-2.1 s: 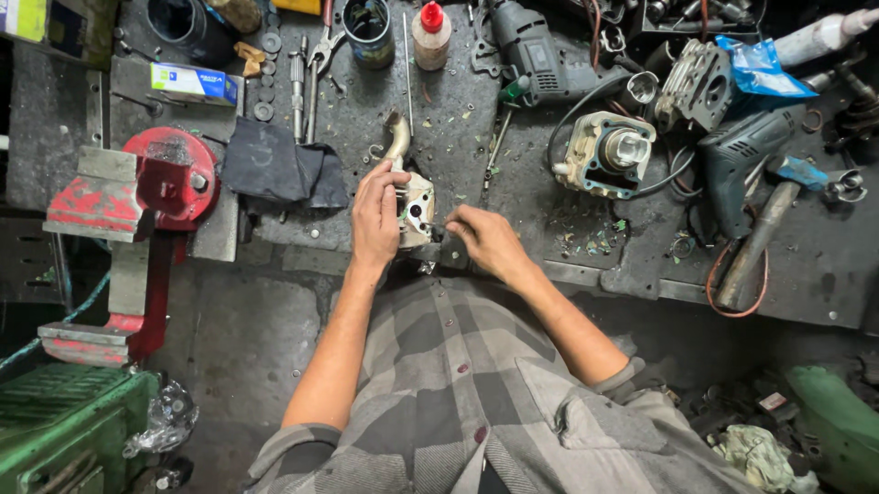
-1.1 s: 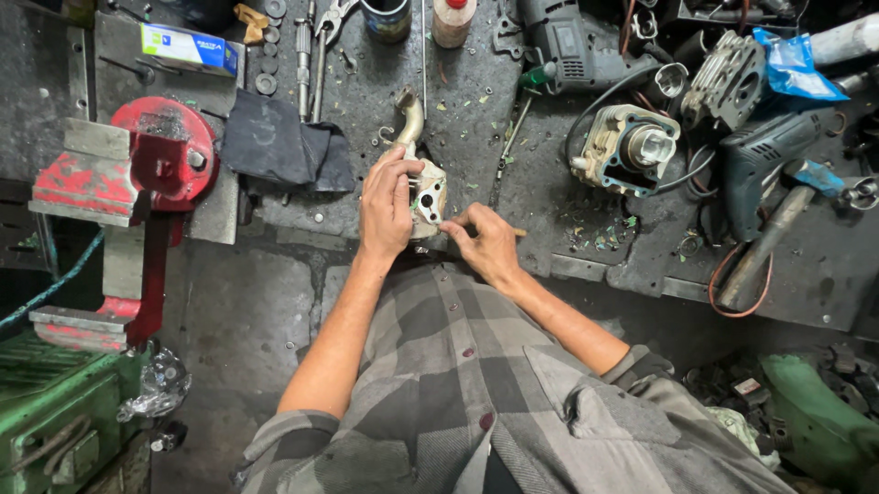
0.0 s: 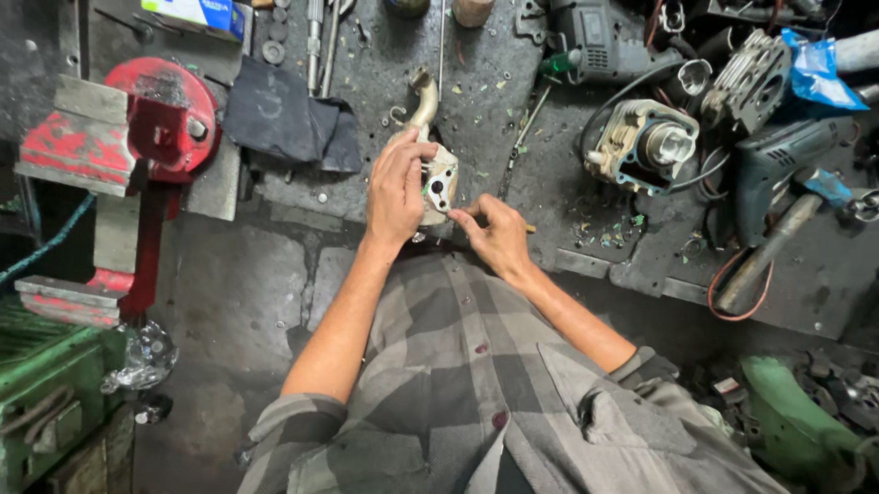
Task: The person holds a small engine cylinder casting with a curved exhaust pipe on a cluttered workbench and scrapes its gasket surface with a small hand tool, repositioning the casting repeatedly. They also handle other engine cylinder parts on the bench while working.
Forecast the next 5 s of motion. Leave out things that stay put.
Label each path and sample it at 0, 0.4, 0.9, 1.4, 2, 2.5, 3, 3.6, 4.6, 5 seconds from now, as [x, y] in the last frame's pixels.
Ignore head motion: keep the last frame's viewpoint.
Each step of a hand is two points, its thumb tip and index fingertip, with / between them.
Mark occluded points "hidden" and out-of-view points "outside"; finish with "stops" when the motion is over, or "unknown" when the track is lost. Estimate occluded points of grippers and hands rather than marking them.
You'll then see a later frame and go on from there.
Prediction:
yellow-handled scraper: [489, 220] [494, 216] [487, 220] [486, 215] [506, 197] [495, 182] [491, 195] [493, 186] [491, 169] [492, 192]
right hand: [452, 213]/[472, 216] [462, 208]/[477, 212] [454, 213]/[469, 216] [452, 207]/[471, 210] [471, 183]/[489, 190] [463, 179]/[483, 184] [455, 181]/[476, 186] [456, 177]/[475, 181] [456, 163]/[475, 171] [453, 171]/[475, 179]

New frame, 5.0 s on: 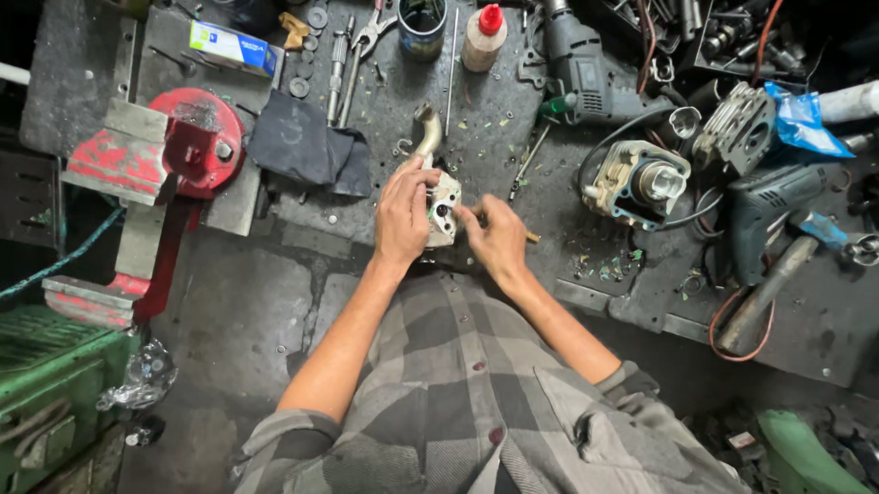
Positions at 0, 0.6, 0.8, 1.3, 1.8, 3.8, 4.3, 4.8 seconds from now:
yellow-handled scraper: [494, 222] [500, 216] [496, 226] [501, 212] [496, 218] [493, 200] [519, 210] [514, 212]
right hand: [458, 201]/[479, 209] [467, 199]/[484, 209] [462, 211]/[480, 217] [467, 200]/[485, 206] [459, 206]/[479, 210] [487, 200]/[502, 188] [512, 215]/[531, 206] [508, 209]/[528, 201]

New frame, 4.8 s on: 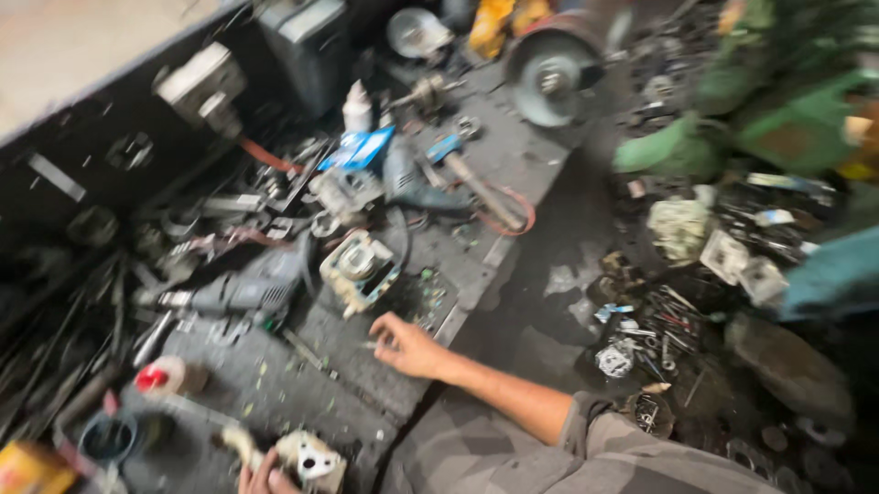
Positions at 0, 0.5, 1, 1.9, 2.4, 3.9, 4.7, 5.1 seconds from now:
small cylinder casting with curved pipe: hidden [312, 475] [318, 463] [330, 450] [333, 444] [333, 439] stops
yellow-handled scraper: [382, 347] [393, 354] [399, 358] [383, 373] [390, 397] stops
right hand: [378, 352]/[376, 332] [386, 353]/[381, 338] [391, 354]/[386, 350] [360, 403]/[358, 393] [389, 441]/[384, 428] [385, 425]/[384, 409] stops

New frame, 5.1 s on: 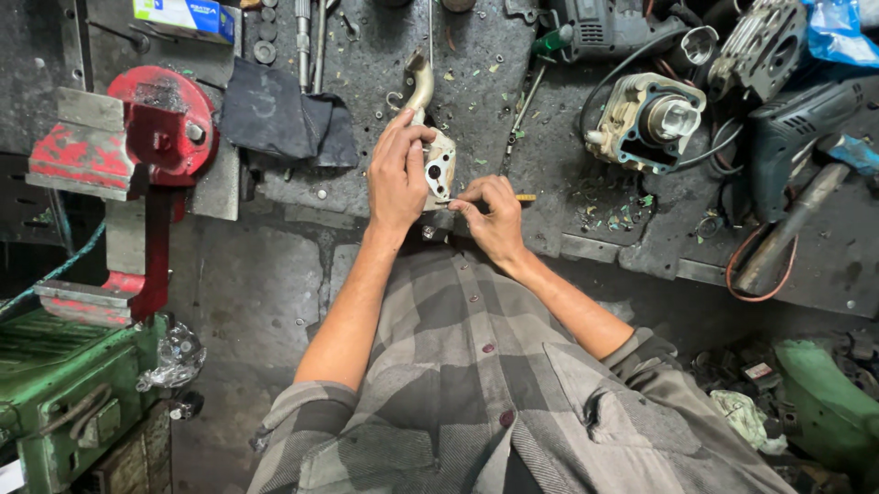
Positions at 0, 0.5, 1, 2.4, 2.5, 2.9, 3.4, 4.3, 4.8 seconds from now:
yellow-handled scraper: [486, 200] [490, 171] [487, 201] [492, 204] [491, 202] [490, 203] [489, 203] [485, 201] [485, 193]
right hand: [453, 203]/[464, 201] [460, 167]/[467, 165] [450, 204]/[463, 203] [452, 203]/[467, 200] [452, 202]/[467, 200] [451, 202]/[466, 199] stops

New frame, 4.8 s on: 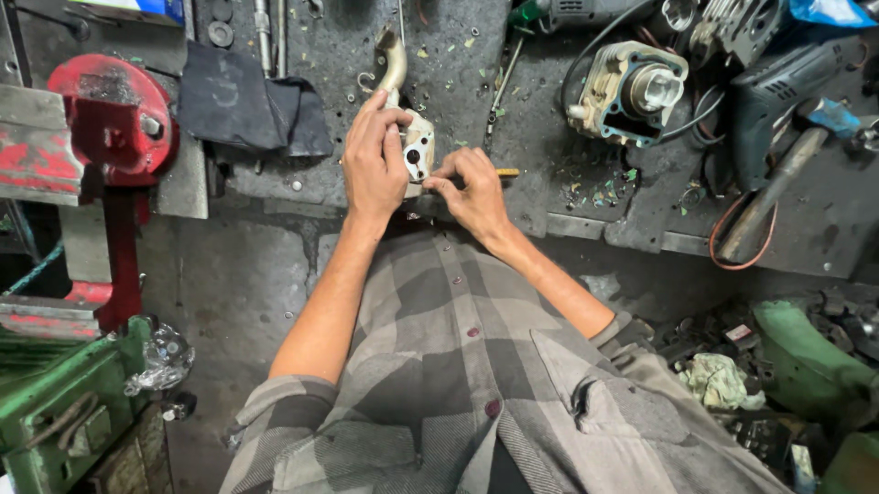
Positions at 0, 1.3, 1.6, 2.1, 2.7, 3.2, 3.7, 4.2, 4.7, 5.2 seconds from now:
yellow-handled scraper: [468, 176] [470, 171] [470, 166] [471, 163] [470, 172] [461, 167] [467, 175] [465, 175] [467, 154] [467, 160]
right hand: [428, 184]/[443, 179] [429, 174]/[443, 171] [429, 173]/[442, 170] [429, 177]/[445, 172] [424, 178]/[442, 171] [416, 176]/[434, 169] [425, 181]/[444, 175] [419, 175]/[438, 169] [423, 159]/[441, 154] [424, 166]/[441, 160]

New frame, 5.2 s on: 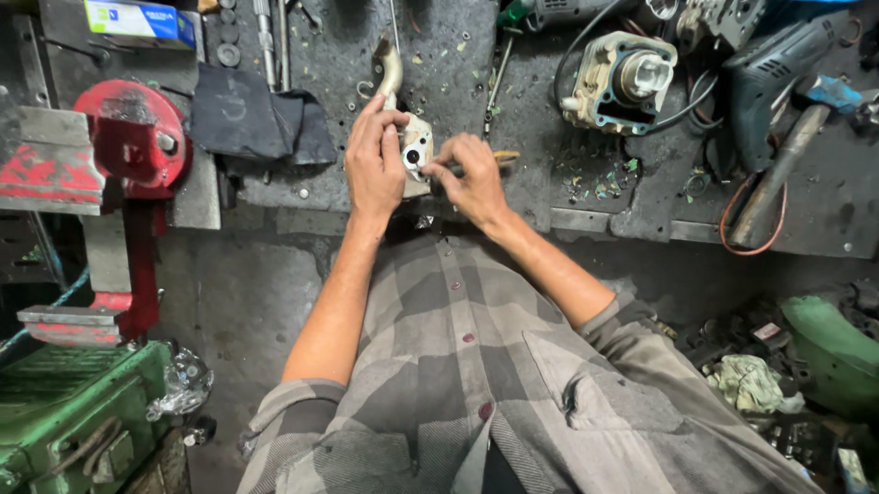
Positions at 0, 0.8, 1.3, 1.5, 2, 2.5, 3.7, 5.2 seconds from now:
yellow-handled scraper: [468, 162] [457, 160] [453, 177] [460, 180] [461, 177] [458, 174] [483, 178] [475, 168]
left hand: [387, 126]/[398, 120] [383, 129]/[397, 124] [386, 133]/[399, 125] [387, 135]/[399, 127] [388, 136]/[402, 129] [387, 136]/[401, 129] [388, 138]/[400, 127] [394, 145]/[406, 135]
right hand: [427, 170]/[443, 164] [439, 159]/[453, 154] [428, 164]/[439, 158] [424, 158]/[436, 154] [427, 152]/[437, 154] [425, 150]/[438, 154] [449, 148]/[456, 150] [439, 157]/[446, 152]

